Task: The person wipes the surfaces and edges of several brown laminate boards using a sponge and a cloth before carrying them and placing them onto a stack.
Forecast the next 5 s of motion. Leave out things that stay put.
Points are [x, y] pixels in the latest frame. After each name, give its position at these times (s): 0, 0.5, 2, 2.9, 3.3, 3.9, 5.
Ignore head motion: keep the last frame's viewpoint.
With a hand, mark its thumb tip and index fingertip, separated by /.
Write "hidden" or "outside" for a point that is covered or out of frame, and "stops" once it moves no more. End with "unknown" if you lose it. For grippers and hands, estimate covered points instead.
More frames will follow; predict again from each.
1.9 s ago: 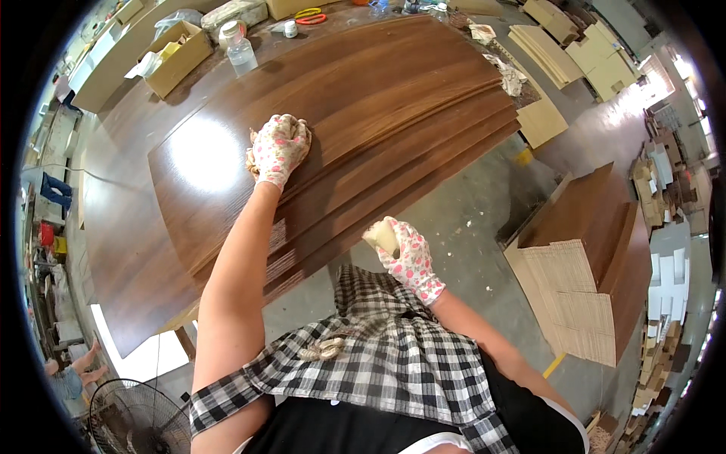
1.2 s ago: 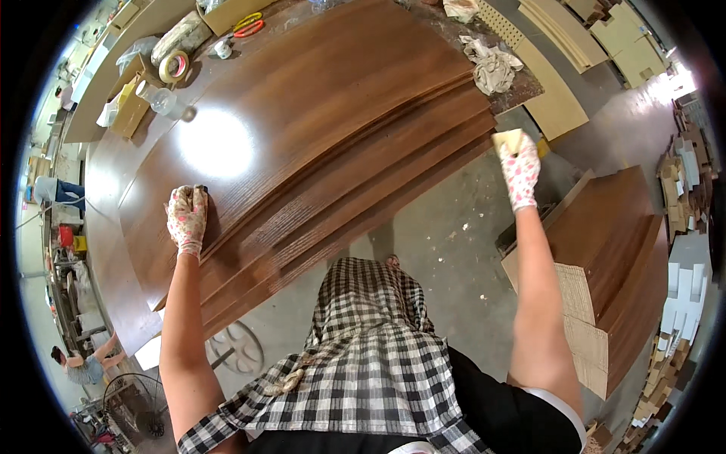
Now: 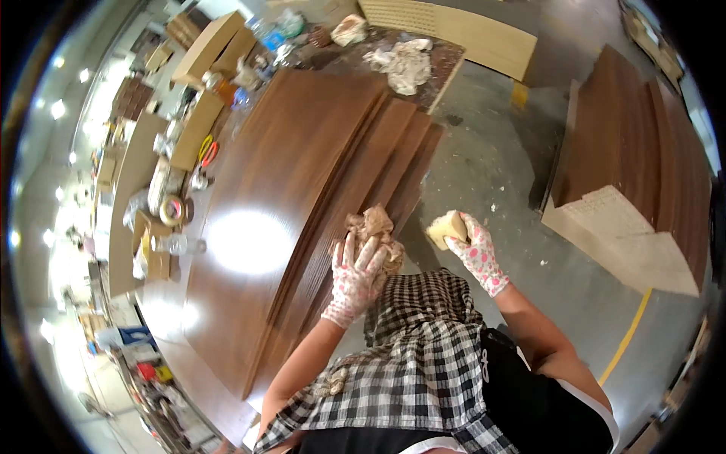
stained crumpled cloth: [374, 236] [423, 130] [430, 122] [321, 358] [293, 433] [297, 388] [255, 399]
yellow sponge: [447, 229] [482, 249] [496, 272] [316, 265] [327, 247] [329, 258] [329, 272]
left hand: [381, 274]/[383, 246] [441, 161]/[443, 143] [439, 153]/[443, 130] [334, 376]/[330, 366] [297, 427]/[291, 425] [305, 390]/[305, 387] [258, 405]/[251, 403]
right hand: [447, 238]/[457, 214] [483, 255]/[492, 240] [494, 274]/[504, 261] [318, 271]/[316, 246] [327, 250]/[324, 233] [332, 264]/[326, 246] [332, 278]/[326, 256]

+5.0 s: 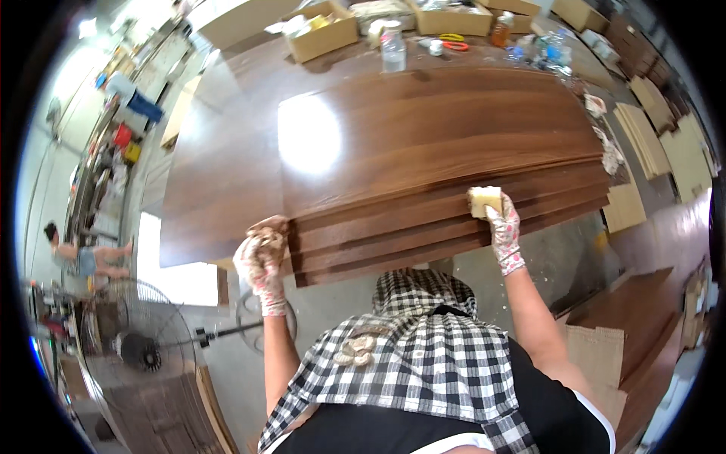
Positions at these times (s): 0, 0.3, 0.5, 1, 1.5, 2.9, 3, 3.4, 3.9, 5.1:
stained crumpled cloth: [268, 239] [289, 177] [370, 149] [411, 133] [406, 87] [433, 130] [435, 135] [453, 157] [456, 159] [426, 152]
yellow sponge: [484, 201] [491, 200] [497, 204] [541, 161] [517, 138] [544, 194] [544, 187] [528, 161] stops
brown laminate board: [437, 127] [437, 127] [437, 127] [437, 127] [453, 148] [469, 185] stops
stack of brown laminate boards: [442, 225] [442, 225] [442, 225] [442, 225] [470, 250] hidden hidden hidden hidden hidden
left hand: [261, 248]/[256, 239] [281, 185]/[278, 174] [367, 147]/[373, 138] [418, 133]/[421, 135] [418, 79]/[411, 87] [435, 111]/[437, 107] [442, 117]/[446, 113] [457, 136]/[458, 133] [463, 141]/[463, 136] [435, 134]/[436, 133]
right hand: [487, 206]/[492, 189] [489, 206]/[495, 189] [499, 210]/[500, 197] [536, 169]/[538, 156] [511, 151]/[518, 138] [533, 203]/[544, 193] [534, 198]/[547, 187] [519, 180]/[539, 153] [534, 248]/[544, 178] [619, 279]/[612, 257]

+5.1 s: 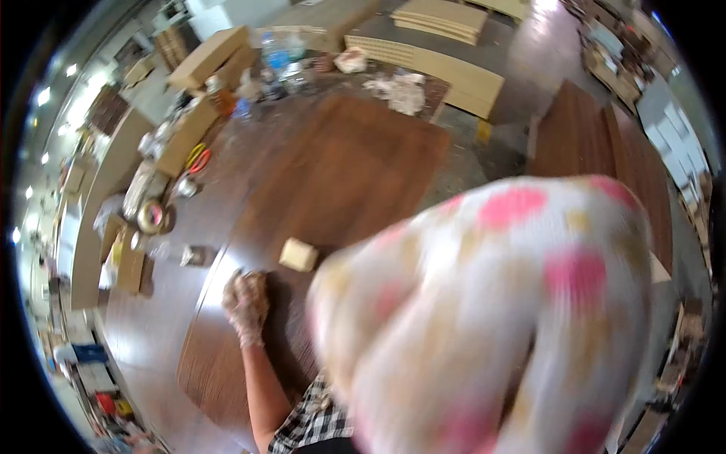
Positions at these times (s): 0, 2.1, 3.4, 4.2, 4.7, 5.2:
stained crumpled cloth: [252, 295] [241, 306] [290, 296] [285, 305] [284, 314] [283, 302]
yellow sponge: [298, 254] [298, 254] [230, 219] [242, 191] [292, 128] [304, 118]
left hand: [242, 278]/[244, 270] [226, 300]/[224, 297] [290, 282]/[293, 281] [286, 295]/[283, 289] [283, 303]/[280, 297] [283, 294]/[279, 287]
right hand: [439, 372]/[411, 358] [509, 303]/[488, 299] [242, 226]/[230, 201] [254, 195]/[252, 186] [298, 130]/[296, 119] [309, 123]/[302, 100]

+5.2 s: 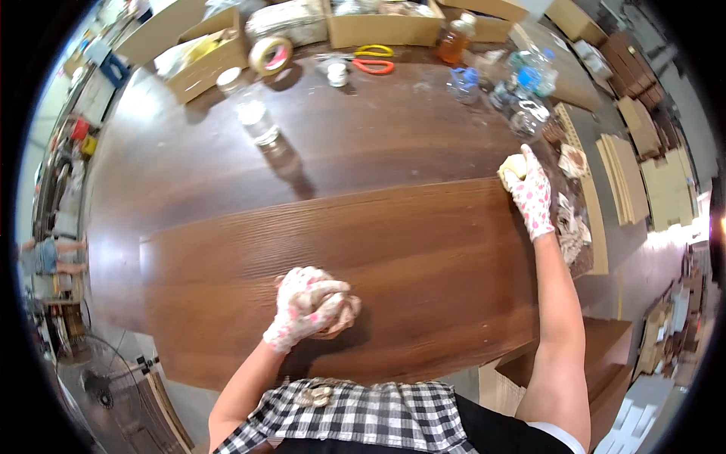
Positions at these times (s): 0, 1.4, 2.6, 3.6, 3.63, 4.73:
stained crumpled cloth: [331, 309] [224, 342] [212, 345] [349, 210] [349, 208] [485, 186]
yellow sponge: [513, 170] [209, 200] [309, 189] [531, 230] [527, 228] [548, 232]
left hand: [339, 300]/[341, 290] [235, 348]/[241, 338] [220, 339]/[220, 331] [343, 192]/[345, 182] [352, 194]/[353, 184] [493, 178]/[481, 176]
right hand: [505, 171]/[522, 146] [161, 225]/[155, 195] [267, 206]/[274, 174] [543, 230]/[557, 216] [540, 229]/[555, 214] [559, 233]/[566, 219]

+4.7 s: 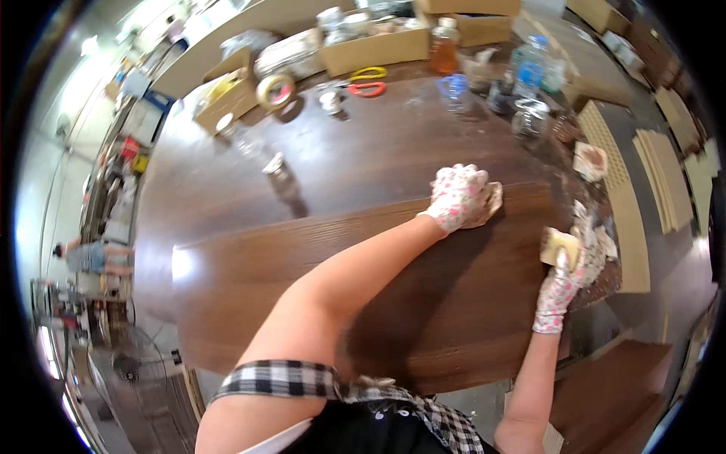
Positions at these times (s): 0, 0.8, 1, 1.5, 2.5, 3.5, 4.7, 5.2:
stained crumpled cloth: [479, 200] [173, 249] [166, 247] [161, 246] [293, 280] [131, 184] [286, 276] [264, 318]
yellow sponge: [559, 247] [430, 268] [429, 261] [445, 265] [419, 410] [478, 443] [481, 260] [271, 224]
brown laminate board: [380, 295] [380, 295] [380, 295] [380, 295] [380, 280] [336, 176] [374, 293] [377, 303]
left hand: [486, 190]/[474, 188] [172, 241]/[173, 243] [166, 246]/[167, 246] [157, 235]/[163, 235] [309, 298]/[312, 281] [142, 205]/[138, 164] [281, 276]/[285, 268] [262, 332]/[269, 322]
right hand: [564, 248]/[577, 230] [432, 272]/[451, 249] [427, 262]/[447, 238] [440, 267]/[460, 244] [427, 418]/[423, 388] outside/[496, 412] [478, 263]/[497, 230] [267, 229]/[269, 220]

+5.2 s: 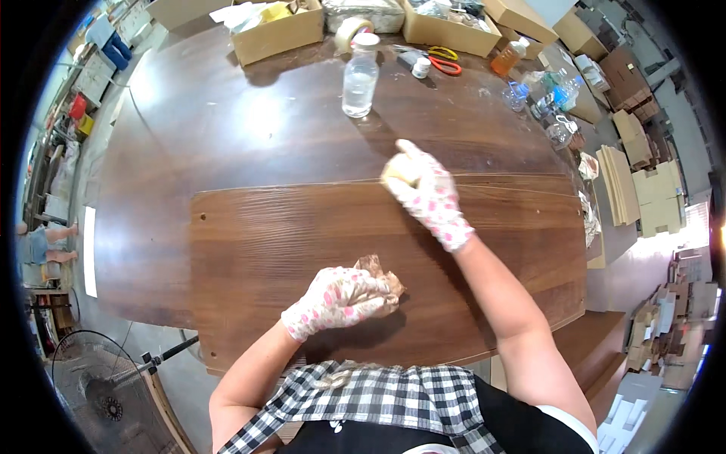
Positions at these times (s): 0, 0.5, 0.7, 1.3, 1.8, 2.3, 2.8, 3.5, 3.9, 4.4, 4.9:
stained crumpled cloth: [378, 286] [360, 302] [371, 298] [371, 298] [372, 290] [375, 255] [379, 234] [383, 229] [396, 212] [548, 180] [498, 173]
yellow sponge: [400, 171] [207, 180] [225, 177] [309, 167] [409, 168] [536, 187] [578, 190] [438, 169] [589, 186] [579, 217] [585, 220]
left hand: [379, 305]/[385, 290] [375, 326]/[382, 316] [388, 322]/[387, 317] [384, 323]/[388, 313] [379, 313]/[385, 299] [372, 257]/[372, 250] [372, 229]/[372, 220] [378, 227]/[376, 216] [389, 210]/[391, 201] [554, 216]/[562, 200] [517, 202]/[520, 182]
right hand: [394, 176]/[396, 166] [205, 190]/[200, 158] [223, 186]/[216, 153] [306, 177]/[306, 138] [405, 172]/[414, 141] [532, 189]/[539, 166] [577, 190]/[585, 174] [441, 173]/[441, 169] [584, 187]/[588, 185] [583, 218]/[585, 214] [590, 220]/[595, 214]

